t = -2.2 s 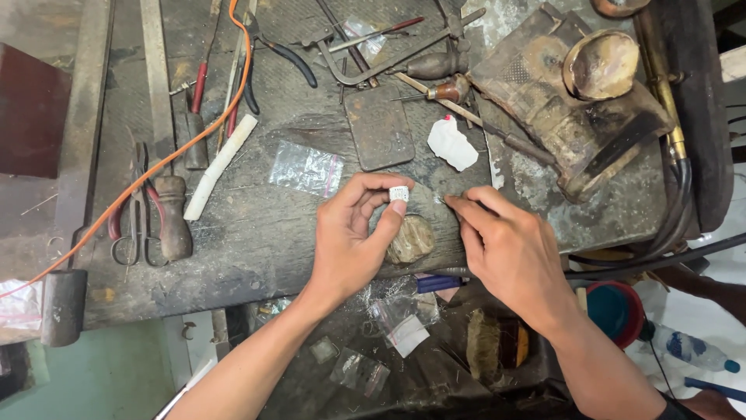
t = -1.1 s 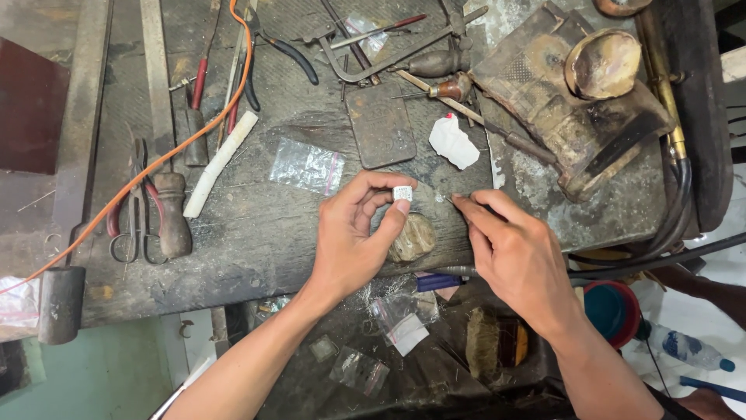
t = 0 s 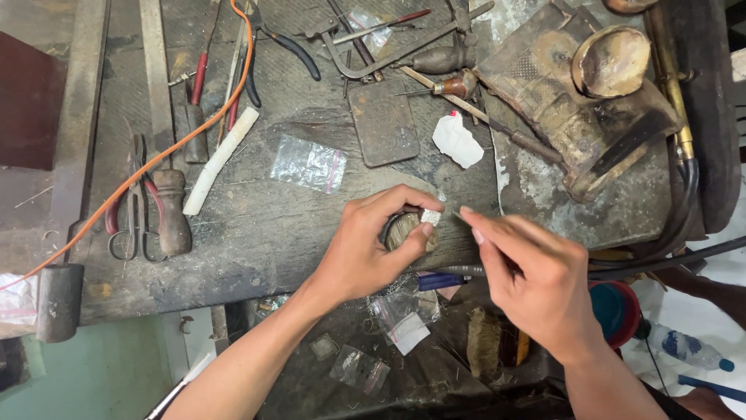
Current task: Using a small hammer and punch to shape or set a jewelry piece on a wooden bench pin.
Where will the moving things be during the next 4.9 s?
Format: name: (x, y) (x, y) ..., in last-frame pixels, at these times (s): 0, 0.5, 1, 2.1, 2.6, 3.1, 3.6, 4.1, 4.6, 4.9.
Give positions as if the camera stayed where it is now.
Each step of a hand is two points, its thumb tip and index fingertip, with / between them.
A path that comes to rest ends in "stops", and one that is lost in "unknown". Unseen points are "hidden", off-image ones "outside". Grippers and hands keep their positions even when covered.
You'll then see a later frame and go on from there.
right hand: (478, 235)/(465, 212) (468, 243)/(446, 216) (467, 244)/(446, 218) (461, 245)/(443, 221) (460, 249)/(437, 219) (460, 249)/(437, 215) (464, 242)/(439, 221) (468, 242)/(443, 218) (463, 242)/(440, 220) (461, 242)/(441, 220)

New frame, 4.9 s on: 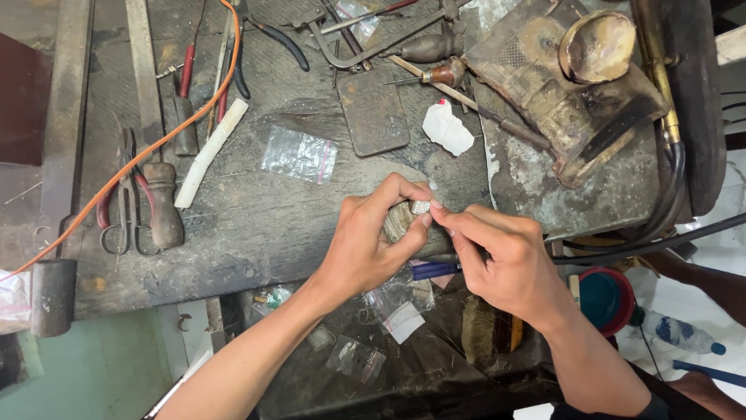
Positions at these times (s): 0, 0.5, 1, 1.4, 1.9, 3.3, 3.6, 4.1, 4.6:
silver square-faced ring: (421, 207) (421, 206) (421, 207) (420, 208) (421, 208) (420, 207) (416, 202) (414, 200) (411, 190)
left hand: (425, 217)/(421, 200) (425, 215)/(429, 200) (428, 216)/(428, 206) (422, 223)/(427, 200) (422, 219)/(425, 198) (422, 221)/(424, 200) (419, 214)/(422, 195) (417, 210)/(424, 193) (407, 198)/(424, 159)
right hand: (452, 229)/(432, 208) (453, 225)/(437, 235) (463, 240)/(433, 205) (454, 236)/(430, 210) (456, 234)/(430, 207) (471, 214)/(448, 192) (449, 188)/(452, 178) (401, 62)/(389, 48) (421, 31)/(400, 23)

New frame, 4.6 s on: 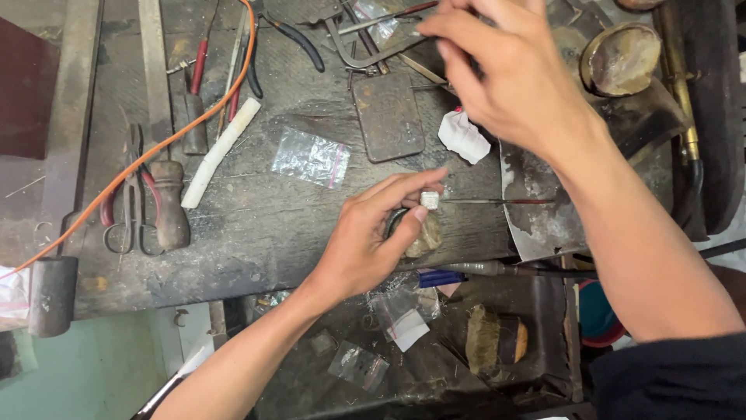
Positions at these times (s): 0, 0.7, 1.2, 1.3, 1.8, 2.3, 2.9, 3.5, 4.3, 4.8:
silver square-faced ring: (429, 201) (435, 211) (438, 215) (440, 217) stops
awl with round reddish wooden handle: hidden (462, 85) (497, 173) (502, 224) (490, 248) (490, 248) (484, 254) (489, 252) (492, 256) (486, 254)
left hand: (424, 208)/(444, 170) (426, 211)/(431, 208) (429, 216)/(433, 220) (432, 221)/(446, 212) (431, 223)/(425, 224) stops
right hand: (448, 38)/(427, 30) (476, 41)/(460, 27) (491, 160)/(449, 140) (475, 212)/(448, 190) (461, 236)/(445, 223) (462, 232)/(447, 223) (458, 232)/(458, 240) (465, 232)/(446, 228) (464, 231)/(451, 234) (459, 231)/(468, 248)

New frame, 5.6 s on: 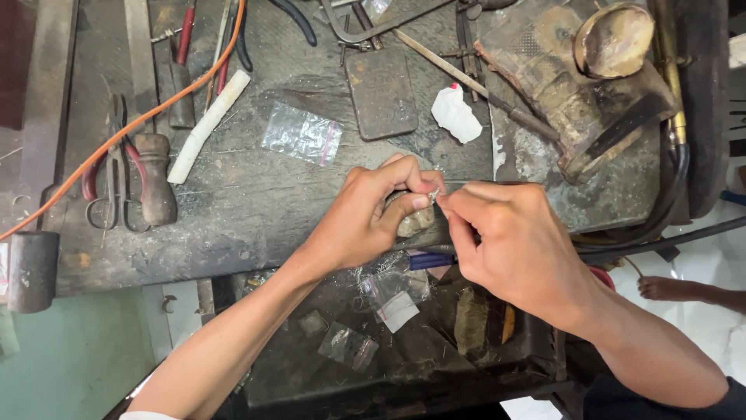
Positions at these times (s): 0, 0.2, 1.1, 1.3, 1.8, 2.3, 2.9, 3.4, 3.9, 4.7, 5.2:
silver square-faced ring: (432, 196) (432, 197) (431, 196) (434, 182) (440, 207) (438, 209) (417, 177) (408, 177) (405, 176) (393, 169) (393, 169)
awl with round reddish wooden handle: (472, 231) (476, 230) (475, 222) (504, 207) (514, 229) (518, 238) (467, 95) stops
left hand: (422, 196)/(409, 201) (424, 197)/(408, 200) (426, 196)/(410, 197) (426, 192)/(433, 159) (429, 218)/(428, 189) (426, 221)/(424, 192) (417, 198)/(390, 167) (414, 193)/(386, 165) (411, 192)/(383, 166) (408, 181)/(385, 154) (406, 181)/(401, 157)
right hand: (450, 209)/(444, 217) (453, 210)/(437, 208) (451, 208)/(436, 201) (442, 191)/(447, 149) (449, 219)/(468, 180) (447, 219)/(468, 182) (485, 122)/(488, 83) unknown

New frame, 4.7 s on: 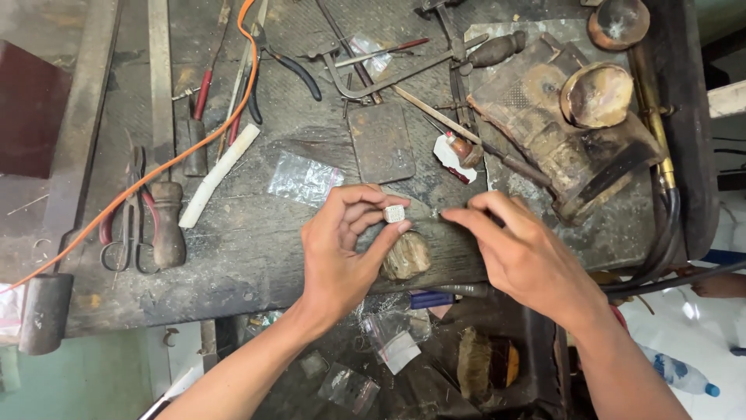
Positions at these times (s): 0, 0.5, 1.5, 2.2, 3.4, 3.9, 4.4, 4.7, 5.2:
silver square-faced ring: (394, 213) (394, 213) (403, 218) (405, 219) (423, 235) stops
left hand: (408, 224)/(386, 199) (406, 224)/(402, 202) (414, 227)/(410, 207) (417, 230)/(413, 204) (424, 253)/(430, 224) (429, 250)/(425, 229) stops
right hand: (474, 228)/(452, 211) (427, 169)/(406, 156) (466, 237)/(450, 214) (472, 234)/(454, 210) (461, 260)/(444, 236) (458, 257)/(438, 238) (454, 258)/(436, 238) stops

